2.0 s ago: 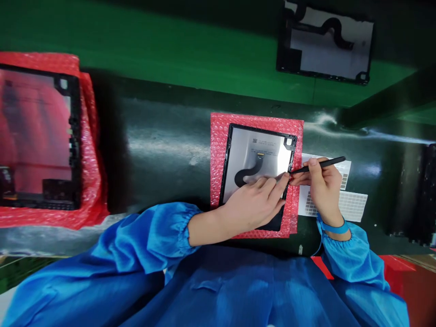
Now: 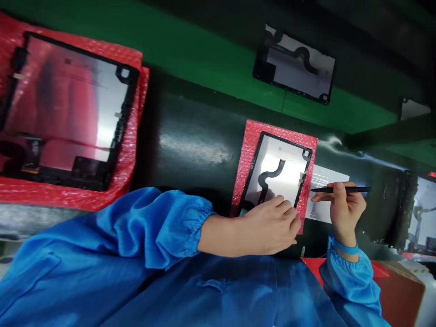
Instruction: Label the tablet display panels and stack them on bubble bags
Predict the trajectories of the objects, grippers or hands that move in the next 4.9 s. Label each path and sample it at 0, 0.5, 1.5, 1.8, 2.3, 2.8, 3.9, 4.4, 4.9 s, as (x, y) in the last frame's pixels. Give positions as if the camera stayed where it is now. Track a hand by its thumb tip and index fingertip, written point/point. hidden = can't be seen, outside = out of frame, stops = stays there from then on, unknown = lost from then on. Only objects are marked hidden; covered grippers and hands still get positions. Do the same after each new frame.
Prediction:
black tweezers: (341, 190) (343, 193) (300, 155) (284, 151) (281, 151) (282, 149) (324, 169) stops
tablet display panel: (276, 177) (276, 177) (276, 177) (276, 177) (276, 177) (276, 177) hidden (88, 121) (88, 121)
tablet display panel: (295, 64) (295, 64) (295, 64) (295, 64) (295, 64) (295, 64) (295, 64) (203, 28) (221, 74)
red bubble bag: (275, 177) (275, 177) (275, 177) (275, 177) (275, 177) (275, 177) hidden (95, 128) (95, 128)
left hand: (297, 239)/(295, 216) (275, 219)/(286, 201) (271, 217)/(278, 179) (269, 205)/(278, 182) (267, 200)/(276, 182) (269, 216)/(273, 184) unknown
right hand: (337, 182)/(332, 188) (341, 187)/(336, 192) (293, 148)/(291, 158) (275, 143)/(275, 153) (271, 143)/(271, 153) (272, 142)/(271, 152) (334, 165)/(323, 164) (327, 164)/(317, 164) (330, 163)/(315, 165)

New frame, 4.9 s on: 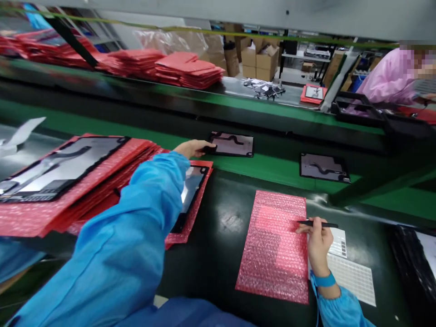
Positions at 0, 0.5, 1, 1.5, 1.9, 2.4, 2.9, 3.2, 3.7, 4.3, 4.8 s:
black tweezers: (317, 223) (348, 226) (368, 232) (365, 238) (364, 236) (365, 235) (339, 223) (311, 216) (311, 215) (312, 214) (338, 258)
tablet display panel: (242, 168) (255, 199) (272, 228) stops
right hand: (318, 217)/(311, 221) (356, 220)/(345, 220) (360, 226)/(356, 231) (355, 231)/(354, 237) (354, 230)/(353, 236) (356, 228)/(356, 235) (337, 217)/(334, 224) (304, 211)/(306, 217) (303, 211)/(305, 218) (306, 209)/(306, 215) (328, 253)/(327, 257)

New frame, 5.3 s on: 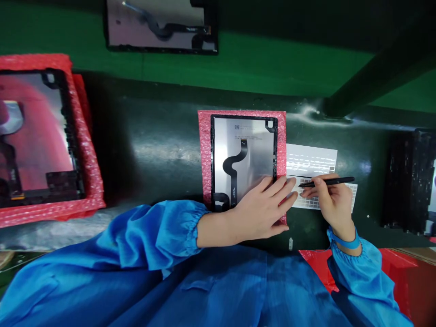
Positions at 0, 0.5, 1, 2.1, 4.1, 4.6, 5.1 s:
black tweezers: (327, 183) (329, 169) (240, 129) (266, 139) outside (391, 269) (406, 242)
tablet display panel: (161, 21) (161, 21) (161, 21) (161, 21) (161, 21) (347, 150) (411, 195)
left hand: (289, 227)/(295, 193) (281, 227)/(279, 200) (254, 214)/(255, 172) (223, 170)/(216, 170) unknown
right hand: (313, 181)/(312, 181) (323, 160)/(318, 170) (226, 120)/(235, 134) (253, 127)/(258, 142) outside/(410, 241) (403, 265)/(379, 245) unknown

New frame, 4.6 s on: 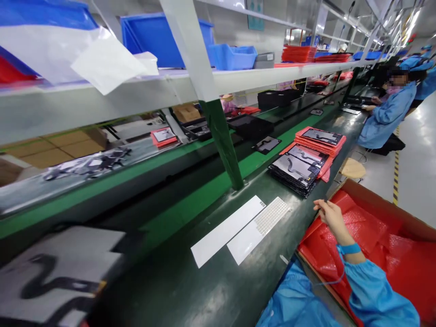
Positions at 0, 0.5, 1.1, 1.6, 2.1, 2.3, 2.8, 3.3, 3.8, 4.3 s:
black tweezers: (323, 207) (317, 191) (313, 178) (298, 207) (294, 205) stops
tablet display panel: (209, 213) (288, 178) (291, 169) stops
bunch of red bubble bags: hidden hidden hidden (329, 226) (322, 253) (321, 256) (340, 234) (325, 246) (317, 256) (321, 260)
red bubble bag: hidden hidden hidden hidden (361, 305) (369, 309) (409, 228) (322, 247) (314, 257) (318, 261)
red bubble bag: hidden hidden hidden hidden hidden hidden hidden (381, 303) (366, 306) (372, 253)

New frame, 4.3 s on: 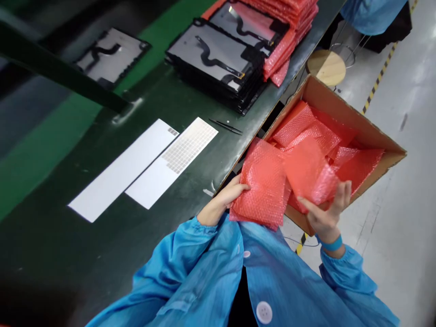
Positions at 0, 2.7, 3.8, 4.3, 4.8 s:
bunch of red bubble bags: (261, 183) hidden (157, 190) stops
red bubble bag: hidden (239, 100) (164, 195) hidden hidden
red bubble bag: hidden hidden (268, 161) (113, 195) (142, 178)
red bubble bag: hidden hidden hidden (266, 168) (277, 163)
right hand: (307, 201)/(297, 199) (278, 167)/(264, 156) (271, 146)/(275, 152) (164, 228)/(160, 227) (281, 161)/(282, 155)

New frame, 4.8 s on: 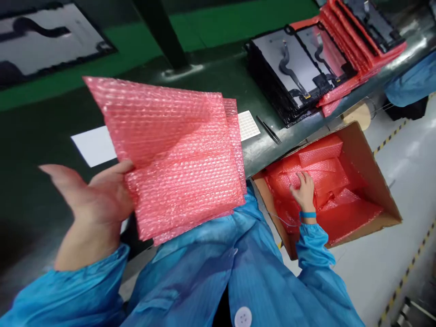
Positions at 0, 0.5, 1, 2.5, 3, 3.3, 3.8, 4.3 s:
tablet display panel: (48, 41) (48, 41) (48, 41) (48, 41) (48, 41) outside outside (51, 170)
bunch of red bubble bags: (187, 168) (181, 166) (176, 170) (127, 168) (55, 179) (79, 171) stops
red bubble bag: (174, 150) (180, 161) hidden hidden hidden hidden hidden hidden
red bubble bag: (290, 182) (271, 166) (164, 165) (105, 171) (21, 190) (54, 181) stops
left hand: (103, 152)/(149, 159) (158, 166)/(125, 136) (159, 168)/(151, 162) (67, 152)/(139, 154) outside unknown
right hand: (292, 180)/(294, 175) (280, 201)/(284, 194) (246, 189)/(229, 187) (180, 199)/(165, 179) (137, 139)/(120, 118) (144, 159)/(120, 136) (144, 152)/(130, 130) (182, 86)/(190, 84)

